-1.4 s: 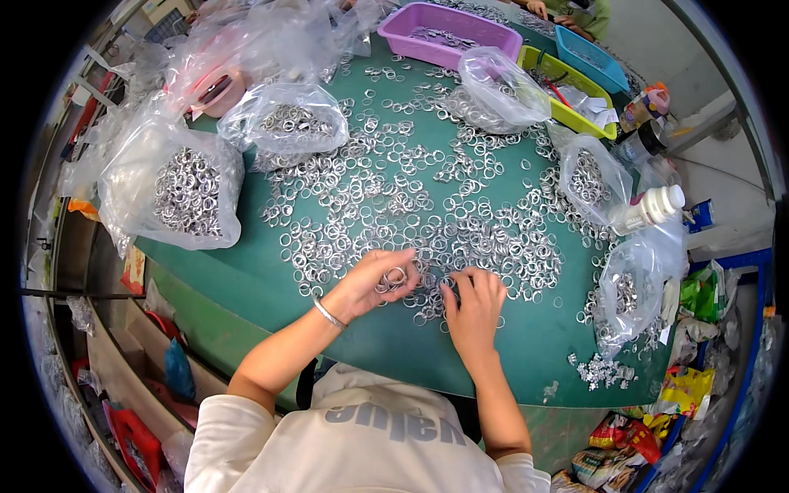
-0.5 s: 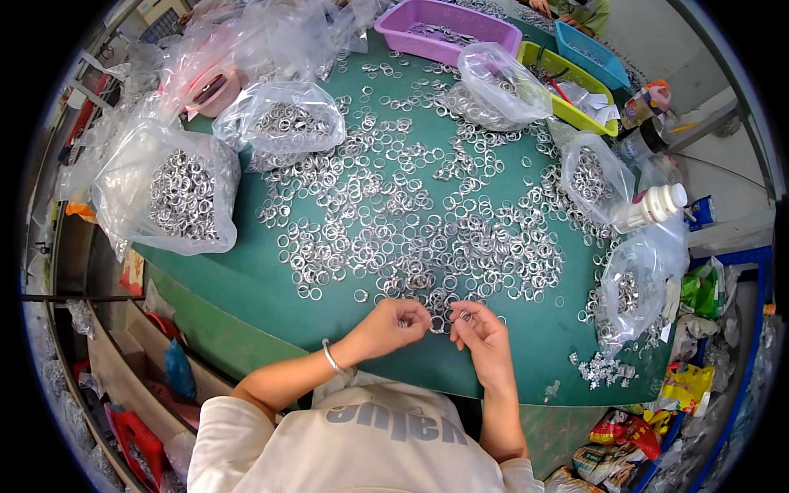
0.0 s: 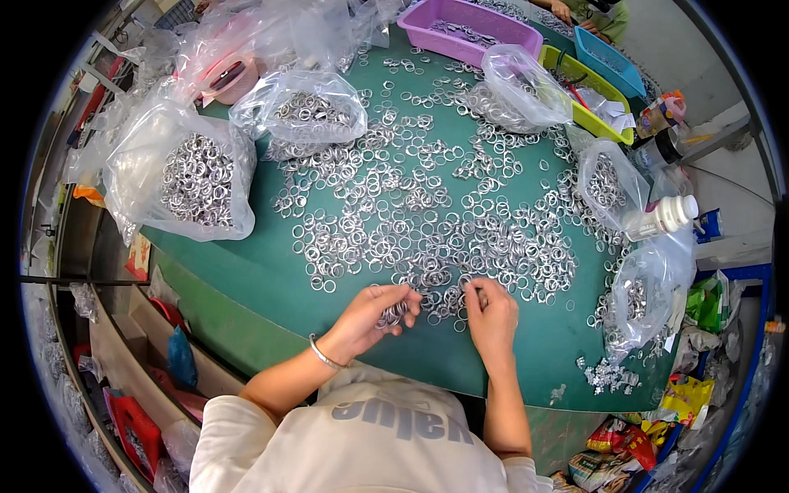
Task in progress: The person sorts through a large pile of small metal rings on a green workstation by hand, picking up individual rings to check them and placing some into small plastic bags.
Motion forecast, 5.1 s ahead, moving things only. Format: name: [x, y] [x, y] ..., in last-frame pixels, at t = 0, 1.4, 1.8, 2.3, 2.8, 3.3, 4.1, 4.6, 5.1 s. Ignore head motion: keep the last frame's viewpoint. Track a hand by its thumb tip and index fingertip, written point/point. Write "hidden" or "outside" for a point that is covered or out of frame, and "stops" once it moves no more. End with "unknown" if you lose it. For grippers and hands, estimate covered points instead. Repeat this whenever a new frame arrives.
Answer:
handful of metal rings: [392, 314] [406, 316] [396, 342] [422, 352] [409, 349] [399, 356] [412, 313] [422, 281] [422, 309]
left hand: [409, 286]/[420, 300] [427, 317]/[439, 315] [420, 342]/[424, 339] [433, 327]/[447, 334] [426, 326]/[438, 334] [419, 336]/[433, 325] [478, 255]/[470, 247] [445, 266]/[458, 265] [450, 288]/[445, 282]
right hand: [469, 287]/[473, 283] [493, 283]/[496, 272] [444, 387]/[437, 369] [460, 338]/[470, 316] [459, 324]/[473, 289] [505, 316]/[510, 307] [487, 281]/[489, 276] [510, 285]/[507, 272] [493, 290]/[493, 282]

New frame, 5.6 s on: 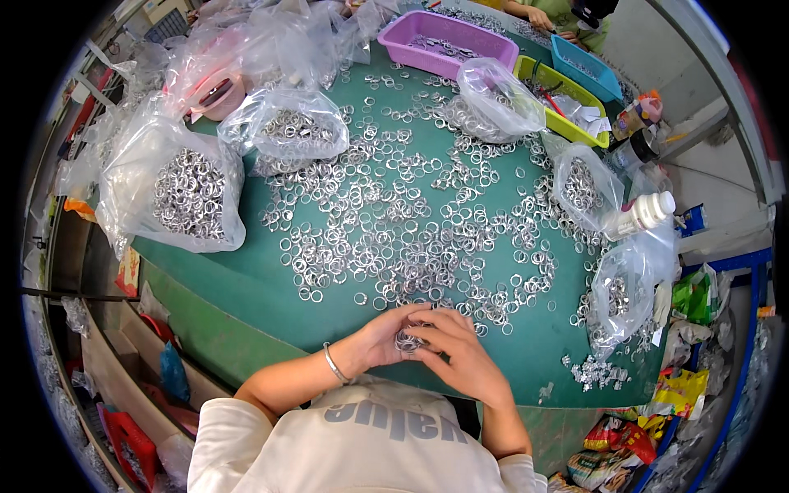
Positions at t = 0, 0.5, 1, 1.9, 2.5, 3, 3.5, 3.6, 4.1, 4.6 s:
handful of metal rings: [407, 340] [403, 339] [408, 335] [390, 321] [389, 327] [394, 331] [363, 345] [355, 347] [357, 351] [353, 355]
left hand: [419, 299]/[437, 317] [421, 311]/[434, 323] [410, 302]/[424, 312] [401, 296]/[404, 312] [401, 303]/[405, 320] [401, 301]/[419, 306] [370, 320]/[382, 328] [363, 321]/[376, 328] [365, 328]/[379, 327] [361, 328]/[376, 326]
right hand: [428, 340]/[417, 327] [435, 308]/[442, 272] [448, 262]/[465, 227] [488, 252]/[498, 232] [470, 283]/[472, 262] [481, 283]/[480, 271] [395, 340]/[392, 313] [399, 338]/[396, 314] [458, 298]/[463, 282] [451, 299]/[444, 278]

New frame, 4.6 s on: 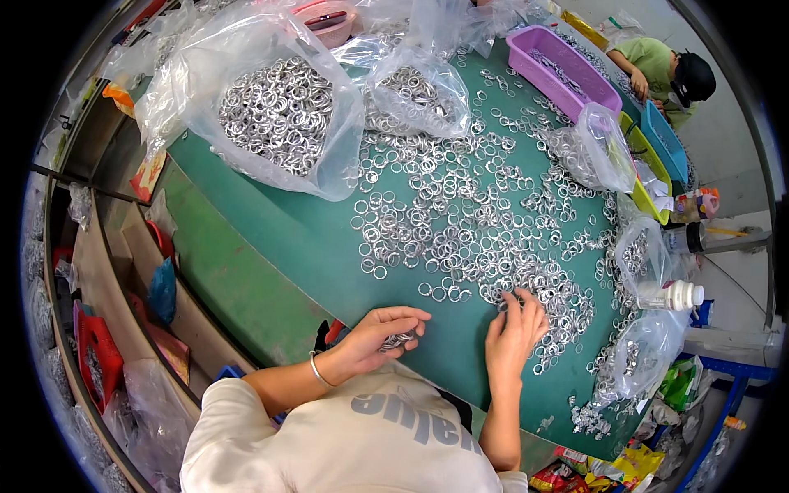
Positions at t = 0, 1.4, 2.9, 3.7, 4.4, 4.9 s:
handful of metal rings: [396, 341] [353, 295] hidden [454, 252] hidden hidden
left hand: [413, 317]/[427, 320] [374, 287]/[380, 283] [409, 270]/[409, 263] [460, 216]/[481, 227] [602, 114]/[607, 121] [319, 319]/[331, 323]
right hand: [501, 315]/[504, 294] [407, 290]/[403, 264] [453, 282]/[458, 270] [502, 294]/[507, 263] [511, 294]/[526, 277] [472, 431]/[467, 421]

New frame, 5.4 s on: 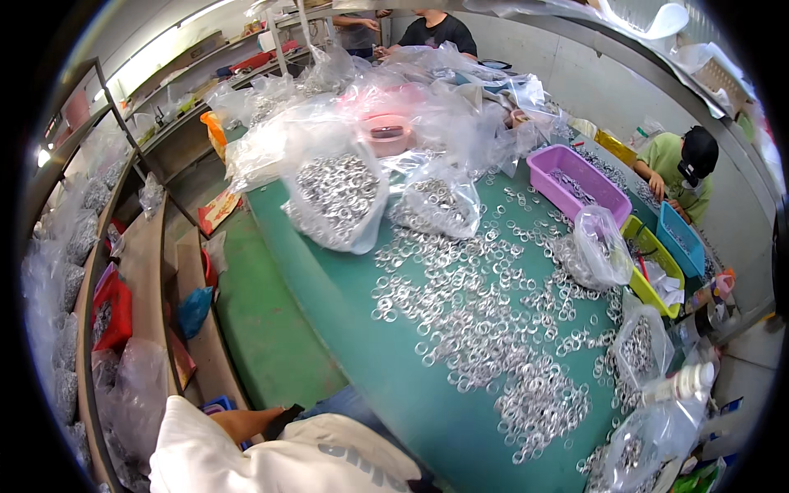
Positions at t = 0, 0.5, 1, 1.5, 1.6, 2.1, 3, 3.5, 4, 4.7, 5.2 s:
left hand: [291, 424]/[296, 422] [311, 422]/[318, 421] [302, 354]/[313, 354] [447, 389]/[471, 373] [450, 378]/[470, 364] [453, 400]/[471, 385] [436, 437]/[454, 426] [430, 450]/[448, 440] [485, 397]/[500, 388] [425, 460]/[453, 449] [428, 450]/[450, 445]
right hand: [429, 464]/[430, 464] [428, 491]/[424, 492] outside [476, 405]/[499, 387] [479, 416]/[495, 400] [455, 429]/[461, 419] [474, 410]/[485, 400] [485, 436]/[520, 420] [525, 407]/[536, 397] [511, 434]/[525, 421] [484, 407]/[500, 388]

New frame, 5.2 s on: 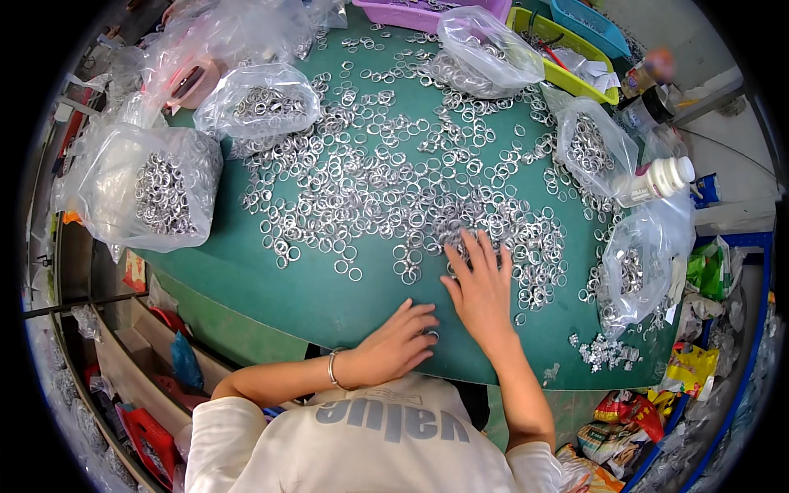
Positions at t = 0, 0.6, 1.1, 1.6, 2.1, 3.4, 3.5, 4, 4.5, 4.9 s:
left hand: [421, 352]/[437, 336] [396, 263]/[409, 241] [386, 225]/[413, 202] [418, 214]/[436, 189] [377, 216]/[378, 179] [422, 224]/[430, 218] [426, 206]/[433, 198] [391, 241]/[399, 218] [423, 274]/[451, 257] [405, 206]/[425, 189]
right hand: [448, 277]/[453, 251] [469, 267]/[469, 245] [463, 248]/[465, 228] [514, 219]/[522, 205] [535, 230]/[537, 231] [469, 240]/[467, 226] [495, 235]/[498, 220] [512, 276]/[516, 259] [493, 245]/[502, 225] [499, 226]/[501, 208]

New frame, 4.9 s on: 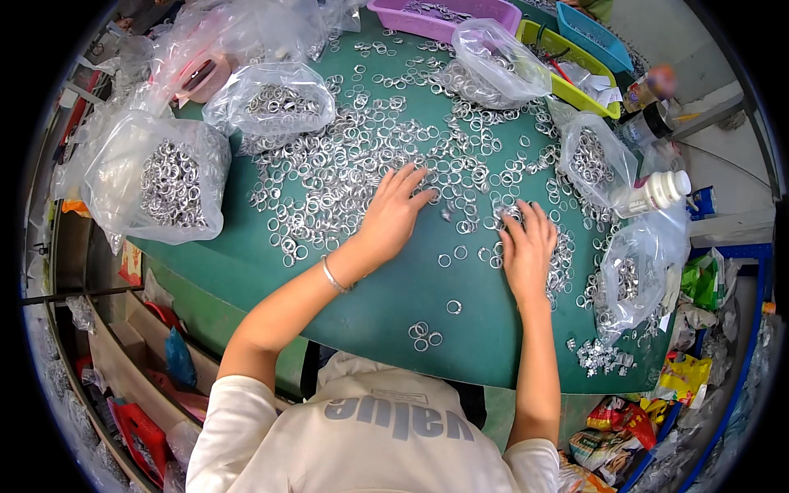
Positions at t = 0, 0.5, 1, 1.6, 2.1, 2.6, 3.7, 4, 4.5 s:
left hand: [412, 210]/[432, 194] [431, 265]/[447, 250] [419, 322]/[430, 300] [413, 344]/[419, 321] [417, 293]/[430, 267] [402, 221]/[412, 196] [453, 183]/[458, 170] [450, 172]/[453, 165] [415, 263]/[428, 254]
right hand: [503, 233]/[504, 216] [518, 269]/[526, 255] [460, 315]/[460, 298] [459, 254]/[464, 231] [440, 262]/[440, 262] [454, 182]/[451, 167] [429, 263]/[428, 258] [475, 171]/[476, 168] [465, 234]/[470, 228]

